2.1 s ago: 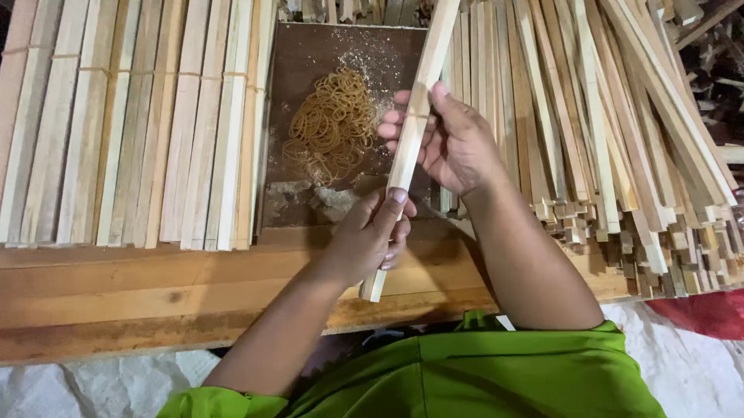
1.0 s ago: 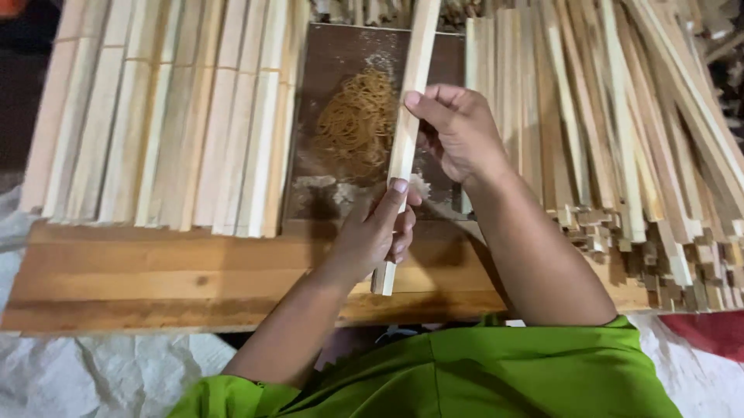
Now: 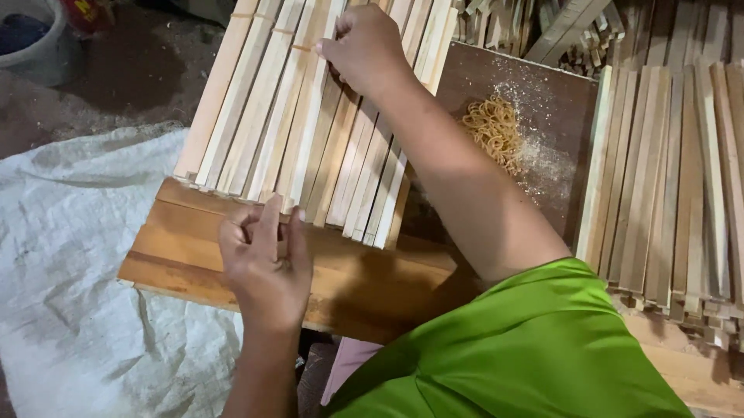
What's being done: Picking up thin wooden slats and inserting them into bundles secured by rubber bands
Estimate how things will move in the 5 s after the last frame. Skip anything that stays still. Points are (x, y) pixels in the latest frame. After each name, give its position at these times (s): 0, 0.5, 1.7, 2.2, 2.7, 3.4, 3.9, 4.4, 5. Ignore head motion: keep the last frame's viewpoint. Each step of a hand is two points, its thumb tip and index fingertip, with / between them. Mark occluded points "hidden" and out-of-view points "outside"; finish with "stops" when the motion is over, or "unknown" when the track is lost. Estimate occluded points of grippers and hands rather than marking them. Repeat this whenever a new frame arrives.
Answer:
bundle of wooden slats: hidden hidden hidden hidden (653, 197) (654, 190) (653, 159) (590, 155) (603, 151)
left hand: (296, 217)/(278, 197) (283, 213)/(261, 200) (599, 250)/(581, 236) (612, 257)/(609, 246) (639, 247)/(611, 237) (633, 248)/(615, 223) (629, 229)/(610, 198) (601, 164)/(608, 178) (600, 167)/(613, 175)
right hand: (317, 43)/(346, 52) (323, 46)/(352, 55) (645, 306)/(670, 287) (657, 291)/(669, 283) (660, 308)/(697, 305) (674, 295)/(674, 293) (628, 284)/(636, 266) (544, 302)/(572, 263) (553, 295)/(563, 266)

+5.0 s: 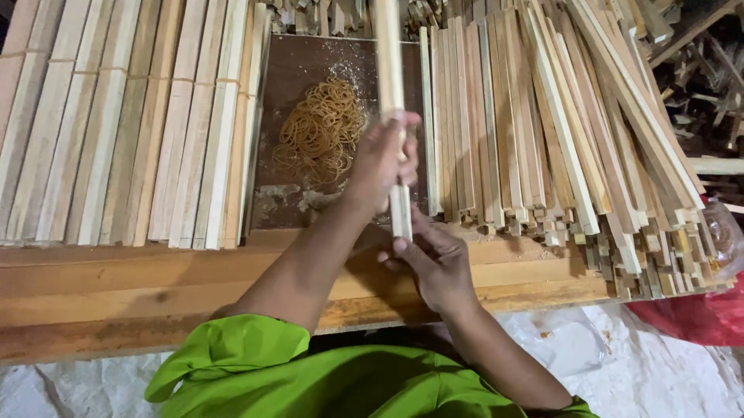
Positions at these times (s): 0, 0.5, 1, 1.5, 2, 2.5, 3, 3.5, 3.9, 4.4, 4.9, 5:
bundle of wooden slats: (393, 99) (312, 115) (334, 121) (348, 125) (363, 126) (378, 175) (347, 164) (359, 162) (359, 161) (390, 130) (391, 121) (390, 121)
left hand: (399, 114)/(419, 119) (314, 83)/(332, 99) (343, 108)/(353, 118) (364, 124)/(356, 121) (385, 127)/(385, 129) (389, 158)/(410, 171) (353, 137)/(374, 144) (367, 149)/(383, 156) (369, 150)/(384, 158) (385, 165)/(406, 174) stops
right hand: (393, 240)/(396, 212) (394, 161)/(389, 147) (371, 168)/(373, 160) (383, 121)/(378, 128) (417, 95)/(400, 62) (403, 15)/(404, 11) (418, 15)/(413, 40) outside/(369, 11) (356, 38)/(344, 51) outside (425, 34)/(393, 47) (410, 44)/(386, 55)

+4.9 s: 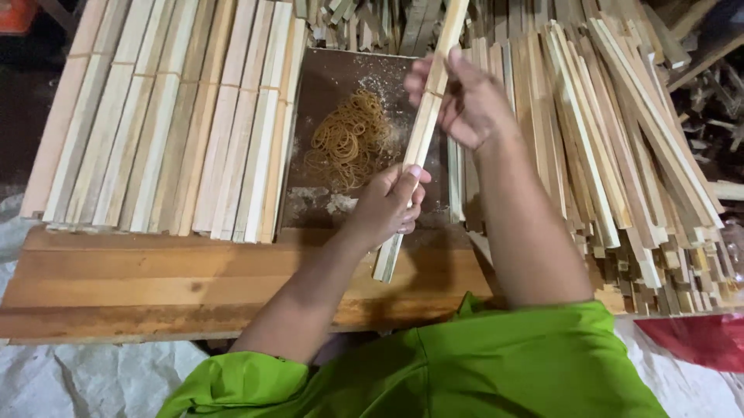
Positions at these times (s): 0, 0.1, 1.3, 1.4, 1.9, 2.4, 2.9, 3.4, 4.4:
bundle of wooden slats: (424, 128) (423, 127) (406, 127) (400, 126) (256, 95) (192, 97) (193, 91) (183, 93) (183, 93)
left hand: (412, 168)/(428, 180) (413, 168)/(428, 179) (406, 157)/(419, 162) (400, 155)/(410, 159) (240, 243)/(205, 214) (179, 234)/(153, 218) (173, 231)/(133, 217) (428, 232)/(415, 238) (446, 189)/(435, 183)
right hand: (458, 50)/(427, 61) (444, 58)/(419, 68) (406, 104)/(395, 109) (405, 106)/(405, 113) (238, 60)/(256, 61) (175, 71)/(194, 79) (182, 58)/(194, 64) (456, 100)/(462, 91) (463, 220)/(457, 213)

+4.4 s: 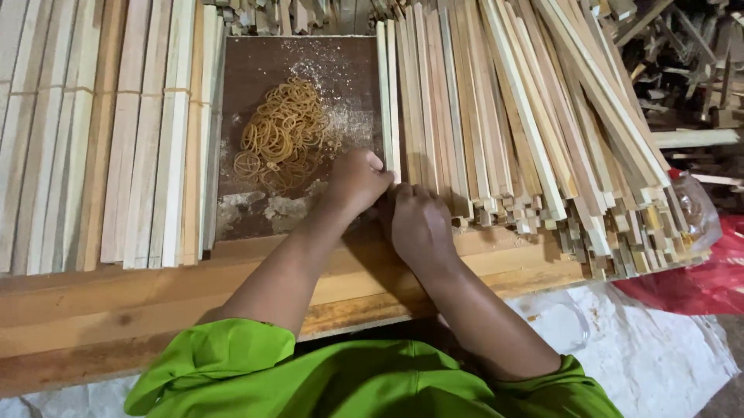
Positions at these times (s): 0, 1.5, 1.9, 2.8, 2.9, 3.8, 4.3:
bundle of pale wooden slats: (388, 102) (298, 129) (280, 143) (306, 142) (298, 144) (324, 145) (336, 148)
left hand: (391, 176)/(381, 170) (291, 96)/(318, 105) (278, 126)/(296, 134) (324, 156)/(318, 154) (320, 151)/(313, 149) (323, 135)/(349, 157) (333, 139)/(351, 165)
right hand: (408, 208)/(403, 200) (331, 274)/(334, 278) (341, 160)/(345, 165) (369, 107)/(365, 108) (362, 104)/(357, 104) (340, 48)/(346, 35) (321, 22)/(347, 18)

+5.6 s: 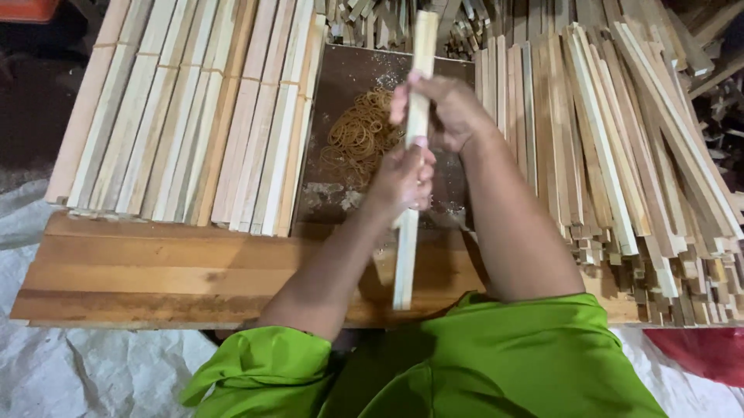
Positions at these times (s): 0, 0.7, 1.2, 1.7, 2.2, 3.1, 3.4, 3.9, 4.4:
bundle of pale wooden slats: (415, 151) (429, 114) (424, 113) (427, 111) (385, 88) (220, 89) (229, 94) (235, 89) (235, 89)
left hand: (416, 141)/(430, 165) (425, 143)/(443, 157) (422, 144)/(435, 159) (426, 143)/(437, 159) (400, 167)/(389, 155) (207, 218)/(181, 205) (200, 217)/(183, 204) (373, 212)/(360, 194) (487, 208)/(481, 214)
right hand: (409, 74)/(396, 95) (439, 65)/(423, 74) (428, 95)/(420, 93) (434, 95)/(430, 89) (388, 60)/(391, 61) (228, 75)/(239, 68) (230, 76)/(243, 69) (452, 109)/(453, 95) (506, 215)/(509, 209)

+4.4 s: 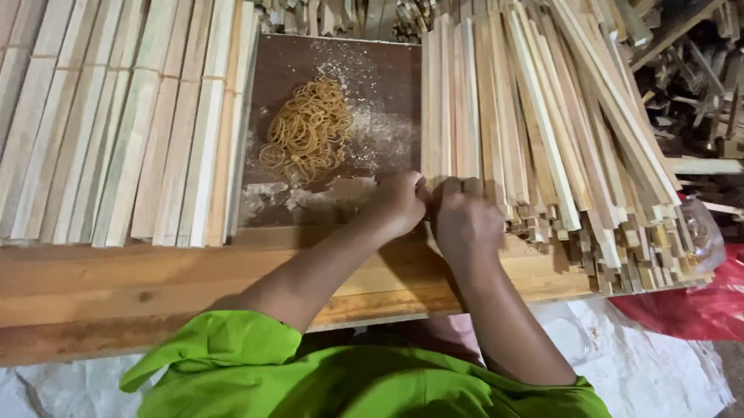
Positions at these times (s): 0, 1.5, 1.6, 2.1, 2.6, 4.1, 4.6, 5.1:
bundle of pinkish wooden slats: (434, 110) (381, 100) (364, 108) (301, 115) (318, 119) (376, 142) (384, 147) (359, 128)
left hand: (432, 194)/(428, 200) (390, 128)/(393, 122) (369, 111)/(374, 108) (287, 77)/(307, 82) (317, 92)/(332, 102) (383, 127)/(394, 147) (388, 135)/(398, 155) (359, 112)/(377, 124)
right hand: (449, 199)/(452, 193) (398, 241)/(402, 228) (385, 257)/(388, 241) (373, 197)/(375, 216) (340, 161)/(346, 157) (428, 10)/outside (398, 28)/(399, 25) (393, 21)/outside

